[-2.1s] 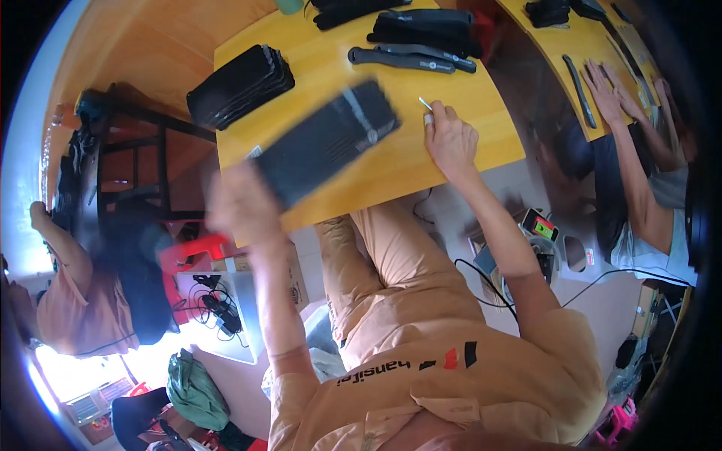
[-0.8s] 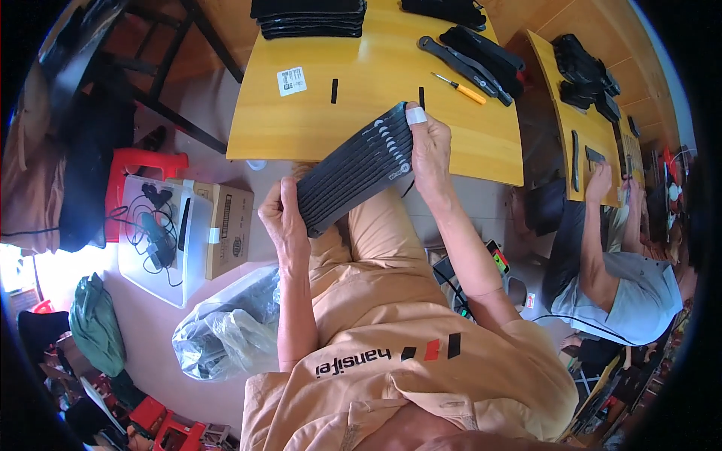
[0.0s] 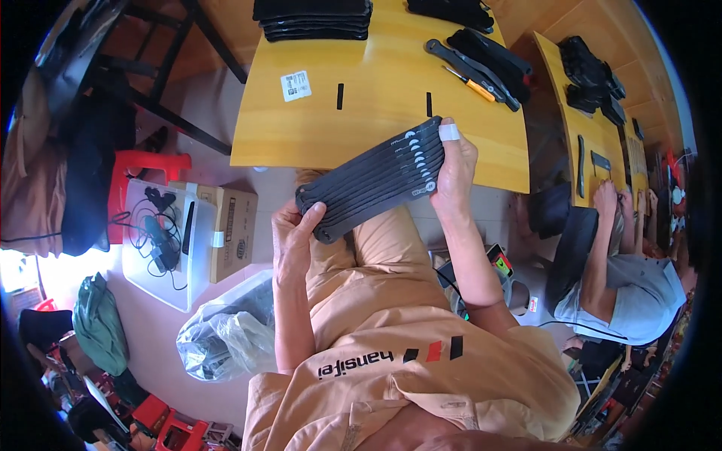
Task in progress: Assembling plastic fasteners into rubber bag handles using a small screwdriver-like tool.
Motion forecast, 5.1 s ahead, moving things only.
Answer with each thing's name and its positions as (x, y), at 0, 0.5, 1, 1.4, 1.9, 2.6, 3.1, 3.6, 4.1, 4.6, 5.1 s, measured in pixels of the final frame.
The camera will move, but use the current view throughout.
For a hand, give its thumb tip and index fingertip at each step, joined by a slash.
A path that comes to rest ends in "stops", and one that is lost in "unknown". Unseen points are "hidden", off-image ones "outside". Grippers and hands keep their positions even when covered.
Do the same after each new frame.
flat sheet of overlapping dark straps: (372, 180) (373, 182) (350, 141) (338, 186) (340, 89) outside (318, 3) outside (311, 5) outside outside
left hand: (319, 204)/(322, 195) (317, 206)/(321, 195) (334, 210)/(331, 194) (294, 162)/(289, 145) (280, 86)/(283, 82) outside outside outside outside outside (219, 255)/(225, 256)
right hand: (450, 120)/(428, 134) (458, 119)/(426, 129) (368, 175)/(354, 154) (375, 189)/(358, 173) (414, 74)/(399, 71) outside outside outside (323, 9)/outside outside (480, 113)/(480, 93)

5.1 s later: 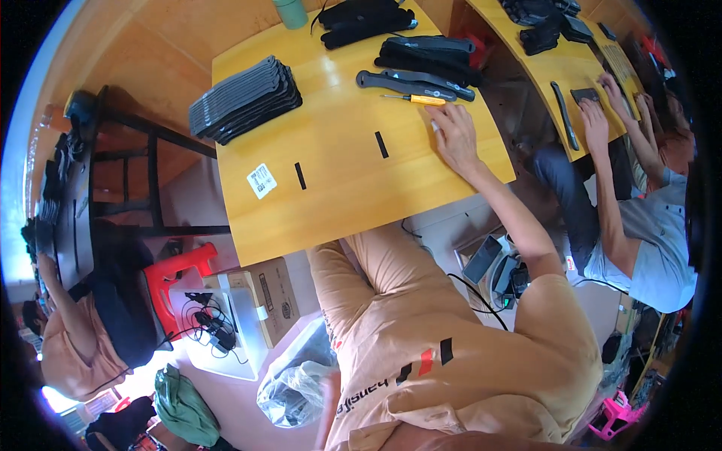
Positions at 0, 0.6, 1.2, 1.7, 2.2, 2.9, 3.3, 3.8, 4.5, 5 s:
small orange-handled screwdriver: (417, 99) (406, 105) (419, 115) (420, 114) (419, 114) (421, 87) (421, 73) (437, 77) (431, 207) (418, 236)
thick bundle of dark straps: (404, 87) (404, 87) (404, 87) (404, 87) (404, 87) (404, 87) (398, 83) (409, 79) (357, 203) (360, 249)
thin bundle of dark straps: (430, 80) (430, 80) (430, 80) (430, 80) (430, 80) (430, 80) (408, 72) (421, 74) (379, 189) (381, 230)
left hand: (265, 329)/(271, 327) (286, 326)/(292, 324) (308, 337)/(313, 336) (318, 363)/(323, 363) (320, 359)/(325, 359) (433, 407)/(440, 403) (611, 330)/(600, 330) (626, 315)/(618, 319) (375, 197)/(384, 192) (364, 244)/(379, 244)
right hand: (437, 125)/(427, 106) (411, 112)/(408, 106) (431, 122)/(424, 112) (431, 122)/(425, 111) (432, 121)/(425, 110) (429, 91)/(424, 76) (429, 86)/(423, 71) (442, 84)/(437, 71) (416, 216)/(407, 204) (404, 254)/(404, 239)

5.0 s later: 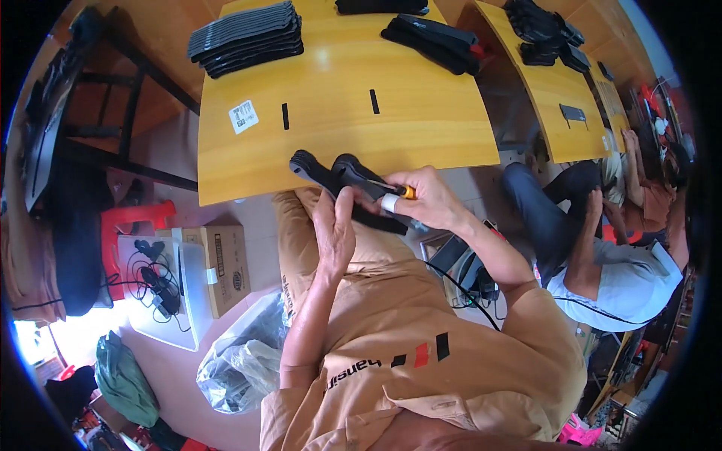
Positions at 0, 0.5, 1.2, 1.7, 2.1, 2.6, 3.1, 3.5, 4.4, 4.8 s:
small orange-handled screwdriver: (400, 191) (458, 100) (360, 214) (334, 243) (326, 239) (326, 246) (328, 246) (330, 245) (336, 245) (339, 243)
thick bundle of dark straps: (338, 189) (235, 265) (264, 232) (257, 241) (253, 242) (264, 239) (261, 239) (264, 236) (244, 237) (245, 239)
thin bundle of dark straps: (363, 176) (435, 84) (425, 79) stops
left hand: (345, 184)/(358, 190) (201, 253)/(227, 247) (239, 228)/(253, 221) (268, 239)/(283, 234) (271, 244)/(280, 237) (279, 242)/(286, 234) (282, 242)/(285, 231) (284, 240)/(287, 230) (299, 238)/(286, 227) (302, 238)/(286, 229)
right hand: (384, 207)/(384, 194) (452, 102)/(452, 89) (345, 218)/(330, 188) (319, 234)/(304, 228) (339, 243)/(315, 230) (343, 247)/(309, 233) (343, 247)/(311, 234) (345, 247)/(312, 235) (355, 247)/(314, 232) (357, 253)/(321, 240)

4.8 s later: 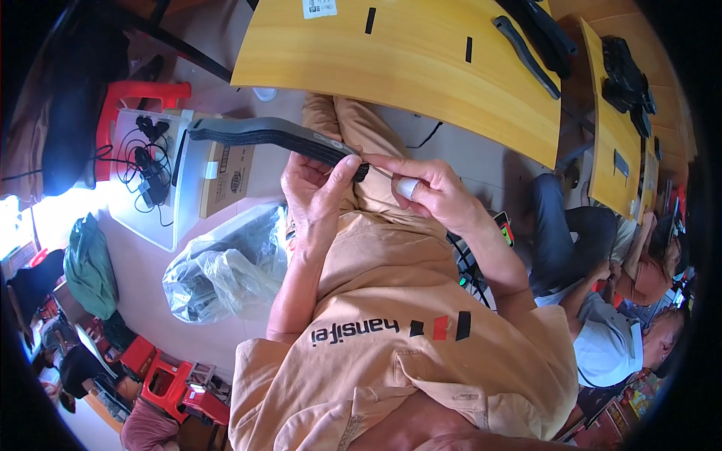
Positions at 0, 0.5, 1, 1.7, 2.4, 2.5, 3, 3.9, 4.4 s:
small orange-handled screwdriver: (388, 176) (383, 171) (387, 173) (383, 171) (380, 162) (376, 160) hidden hidden (411, 196)
thick bundle of dark straps: (282, 134) (281, 130) (309, 130) (318, 121) (301, 118) (300, 119) (321, 127) (361, 148) (371, 161)
left hand: (355, 156)/(336, 139) (355, 153)/(339, 137) (356, 158)/(357, 159) (358, 154)/(360, 156) (362, 147)/(365, 144) (356, 147)/(359, 144) (370, 164)/(373, 161) (377, 207)/(375, 210) (376, 221)/(379, 221)
right hand: (403, 195)/(370, 165) (400, 181)/(368, 155) (407, 179)/(374, 149) (396, 183)/(369, 153) (396, 171)/(372, 138) (385, 170)/(365, 143) (404, 150)/(393, 116) (397, 208)/(399, 201) (399, 217)/(403, 218)

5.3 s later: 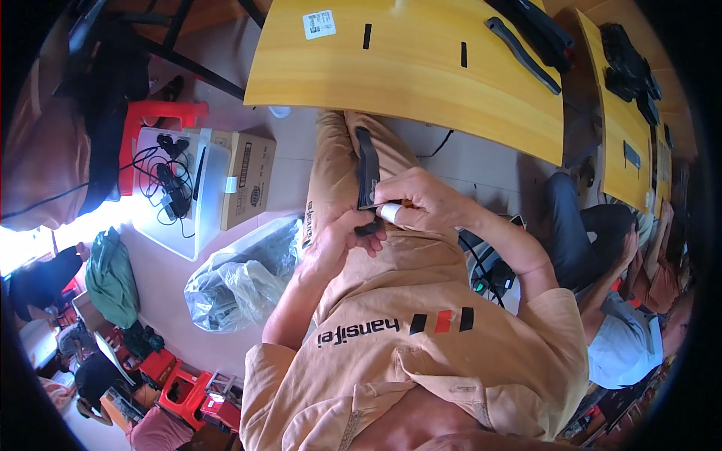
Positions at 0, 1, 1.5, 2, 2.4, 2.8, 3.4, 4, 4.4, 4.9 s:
small orange-handled screwdriver: (378, 206) (558, 150) (572, 141) (586, 132) (586, 135) (538, 119) (502, 75) (483, 41) stops
thick bundle of dark straps: (368, 175) (359, 256) (271, 80) (293, 51) (296, 49) (314, 18) stops
single dark strap with white logo: hidden (506, 158) (542, 97) (503, 80) (488, 98) (473, 113) (421, 51) (414, 30) stops
left hand: (367, 208)/(379, 218) (302, 294)/(307, 301) (273, 133)/(283, 124) (298, 80)/(288, 74) (296, 78)/(287, 75) (459, 124)/(464, 113) (364, 45)/(363, 44) (362, 20)/(360, 21) stops
right hand: (387, 209)/(392, 204) (594, 112)/(587, 129) (612, 136)/(602, 142) (570, 123)/(562, 104) (562, 132)/(556, 116) (508, 123)/(500, 104) (483, 74)/(477, 68) (467, 47)/(464, 43) stops

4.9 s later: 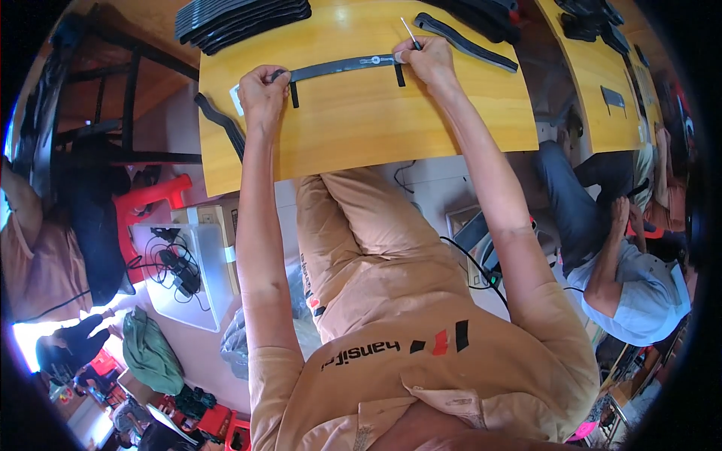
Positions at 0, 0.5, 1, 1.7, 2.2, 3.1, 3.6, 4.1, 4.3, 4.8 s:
small orange-handled screwdriver: (415, 42) (414, 45) (413, 45) (433, 59) (369, 76) (326, 126) (365, 221) (355, 237) (352, 244) (356, 238)
thick bundle of dark straps: (224, 123) (224, 123) (224, 123) (224, 123) (221, 143) (205, 188) (266, 225) (254, 260) (248, 263) (241, 259)
left hand: (286, 74)/(285, 72) (286, 77)/(282, 75) (285, 76)/(276, 74) (258, 84)/(254, 83) (232, 141)/(214, 144) (239, 160)/(244, 151) (308, 206)/(320, 193) (293, 228)/(306, 222) (296, 231)/(304, 224) (301, 230)/(302, 222)
right hand: (402, 54)/(399, 53) (399, 56)/(397, 54) (400, 58)/(398, 54) (423, 63)/(421, 61) (378, 76)/(375, 72) (315, 137)/(300, 121) (337, 234)/(325, 217) (368, 235)/(333, 213) (366, 241)/(328, 224) (374, 236)/(336, 223)

